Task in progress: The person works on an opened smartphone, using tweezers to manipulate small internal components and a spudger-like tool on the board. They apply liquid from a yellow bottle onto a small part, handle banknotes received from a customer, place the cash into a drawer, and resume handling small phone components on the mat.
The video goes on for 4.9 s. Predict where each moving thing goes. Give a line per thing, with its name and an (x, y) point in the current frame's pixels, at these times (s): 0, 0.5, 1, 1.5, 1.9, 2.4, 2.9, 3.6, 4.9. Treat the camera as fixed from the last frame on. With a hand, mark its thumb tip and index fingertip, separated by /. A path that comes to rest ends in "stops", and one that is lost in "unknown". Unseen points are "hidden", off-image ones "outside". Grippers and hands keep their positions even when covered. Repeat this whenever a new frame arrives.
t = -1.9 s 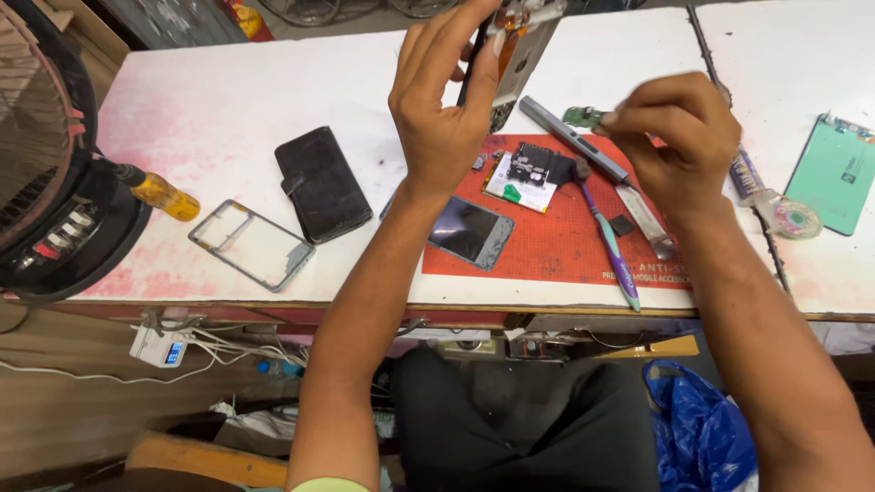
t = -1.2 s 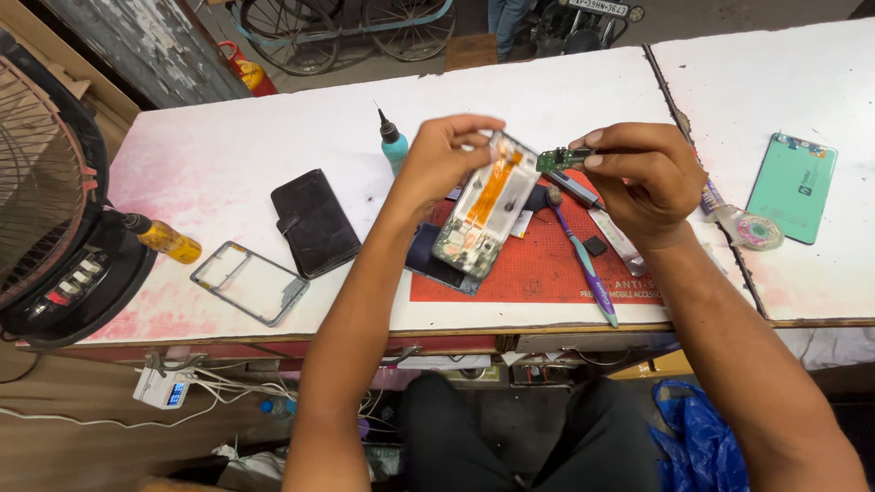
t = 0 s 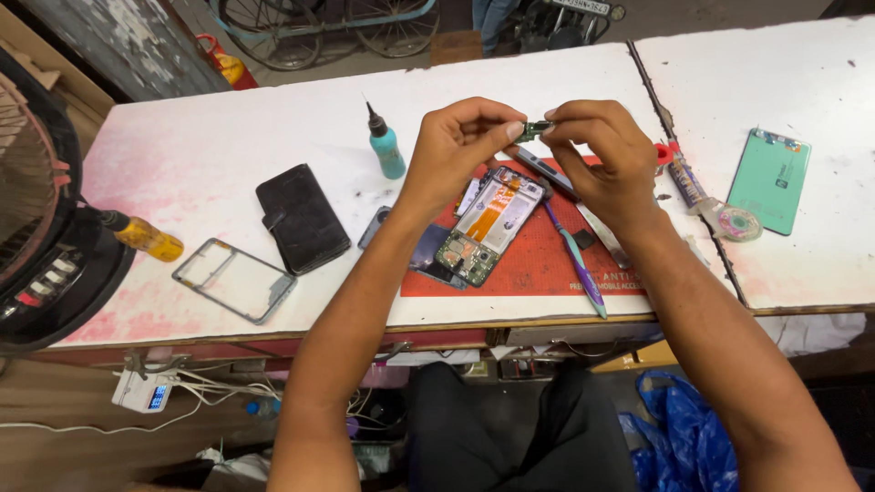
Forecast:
small green circuit board: (535, 130) (513, 118) (507, 127) (517, 129) (524, 142) (546, 124) (563, 153) (537, 150) hidden
purple and teal toothbrush: (576, 254) (569, 236) (547, 168) (555, 178) (561, 172) (580, 237) (588, 252) stops
yellow needle-tip bottle: (146, 238) (146, 238) (146, 238) (146, 238) (146, 238) (146, 238) (146, 238) (146, 238) (184, 178)
left hand: (515, 128)/(521, 121) (498, 115)/(503, 115) (496, 119)/(503, 122) (505, 126)/(517, 126) (508, 127)/(520, 128) (523, 136)/(529, 122) (538, 165)/(542, 148) (543, 160)/(547, 137) (533, 85)/(525, 56)
right hand: (547, 137)/(555, 127) (583, 263)/(590, 235) (576, 223)/(568, 185) (581, 228)/(572, 188) (582, 226)/(571, 186) (604, 267)/(602, 240) (582, 175)/(597, 145) (598, 150)/(601, 144) (241, 173)/(223, 131)

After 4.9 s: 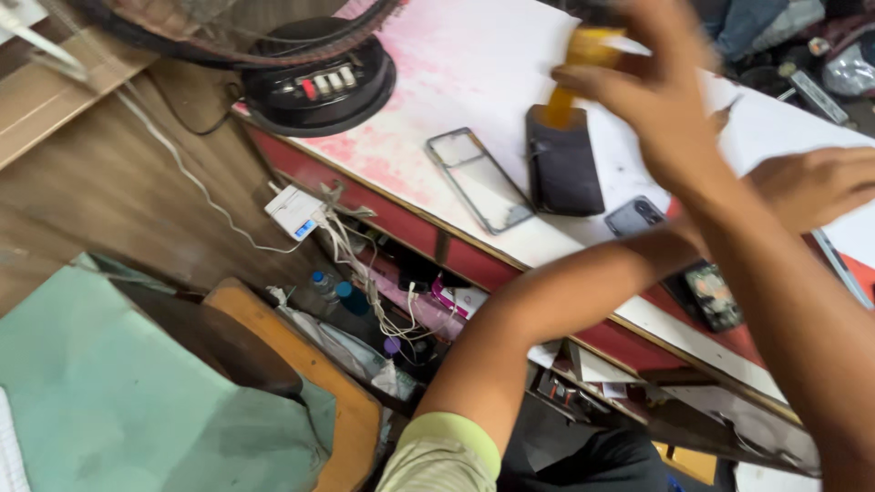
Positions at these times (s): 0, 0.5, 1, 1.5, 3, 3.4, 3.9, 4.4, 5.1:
small green circuit board: hidden (859, 201) (863, 224) stops
yellow needle-tip bottle: (581, 68) outside outside outside stops
left hand: outside (865, 219)/outside (871, 238)/outside (869, 242)/(873, 229) stops
right hand: (593, 92)/(613, 39) outside outside outside outside outside outside outside outside

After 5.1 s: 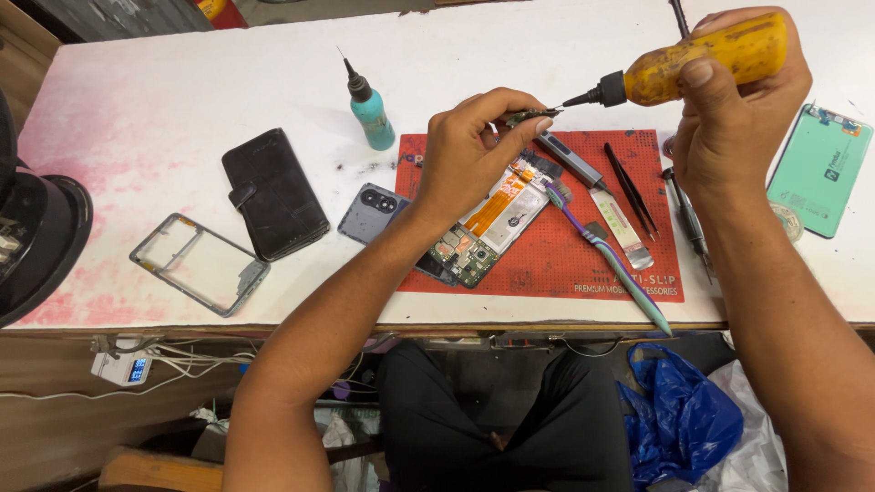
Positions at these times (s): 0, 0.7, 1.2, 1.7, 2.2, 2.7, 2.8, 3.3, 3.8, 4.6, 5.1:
yellow needle-tip bottle: (701, 61) (701, 63) (701, 61) (702, 63) (700, 63) (700, 64) (700, 64) (700, 64) (699, 65) (715, 20) (638, 74)
right hand: (698, 67)/(712, 43) (699, 67)/(714, 44) (698, 66)/(714, 44) (700, 67)/(713, 44) (697, 68)/(713, 45) (698, 68)/(713, 45) (697, 68)/(713, 45) (698, 70)/(713, 46) (696, 72)/(713, 44) (697, 24)/(749, 10) (628, 78)/(672, 32)

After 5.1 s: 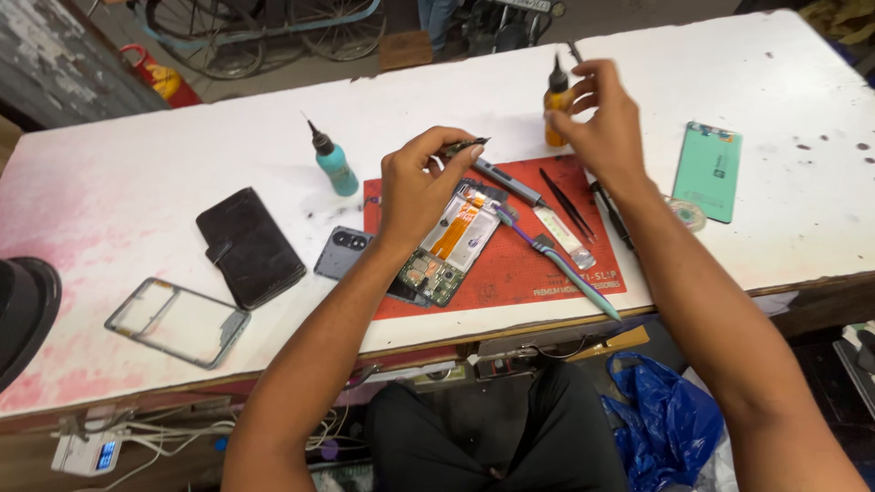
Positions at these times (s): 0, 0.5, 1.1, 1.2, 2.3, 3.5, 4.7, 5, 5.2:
small green circuit board: (465, 145) (461, 141) (460, 138) (459, 137) (414, 119) (412, 125) stops
purple and teal toothbrush: (554, 258) (554, 258) (549, 255) (559, 247) (496, 144) (494, 152) stops
left hand: (475, 150)/(474, 140) (473, 145)/(472, 136) (477, 142)/(473, 130) (475, 140)/(471, 129) (428, 120)/(420, 115) (424, 123)/(416, 118) stops
right hand: (551, 116)/(578, 78) (572, 115)/(587, 96) (564, 276)/(567, 250) (569, 259)/(571, 235) (509, 162)/(494, 130) (505, 172)/(483, 143) stops

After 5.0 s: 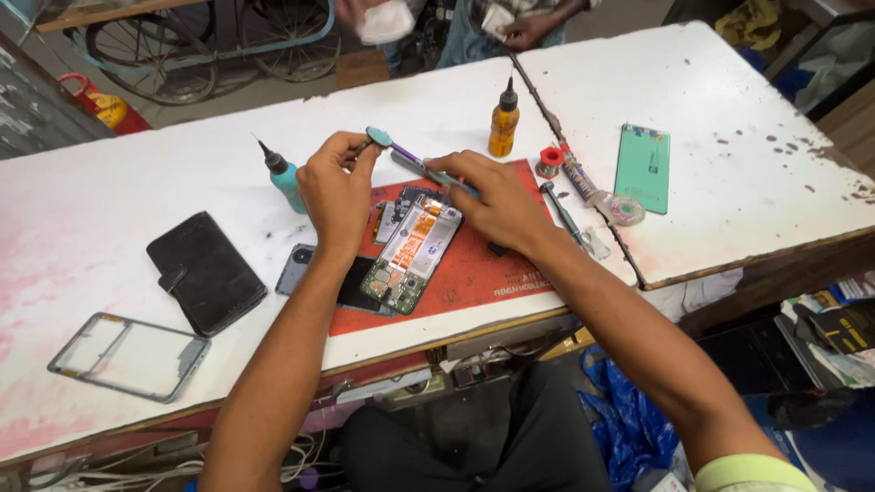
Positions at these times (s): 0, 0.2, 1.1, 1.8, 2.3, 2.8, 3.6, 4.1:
small green circuit board: (361, 146) (361, 147) (368, 147) hidden hidden (433, 247) stops
purple and teal toothbrush: (429, 169) (434, 165) (431, 166) (476, 136) (469, 177) (470, 173) (476, 187) (481, 197)
folded grey-beige banknote: (387, 21) (387, 21) (387, 21) (387, 21) (387, 21) (398, 125) (437, 140) (438, 130)
left hand: (376, 144)/(368, 141) (376, 142)/(367, 139) (385, 143)/(375, 140) (398, 159)/(397, 150) (432, 240)/(444, 226) (395, 176)/(394, 166) (426, 164)/(400, 135) (403, 138)/(398, 134)
right hand: (453, 183)/(433, 156) (453, 182)/(432, 156) (448, 180)/(430, 155) (492, 161)/(480, 141) (480, 177)/(483, 164) (469, 167)/(474, 160) (452, 152)/(462, 124) (481, 128)/(477, 124)

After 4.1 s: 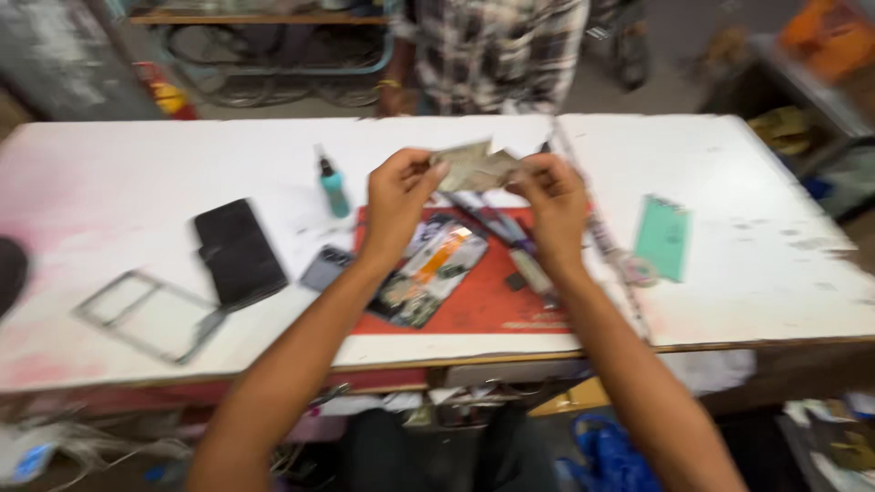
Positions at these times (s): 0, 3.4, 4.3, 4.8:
green and purple banknotes: hidden (521, 413) (507, 360) (550, 312)
left hand: (442, 169)/(439, 165) (506, 299)/(505, 250) (525, 326)/(513, 307) (539, 302)/(509, 262)
right hand: (515, 173)/(512, 169) (585, 392)/(577, 380) (612, 430)/(612, 413) (571, 298)/(597, 291)

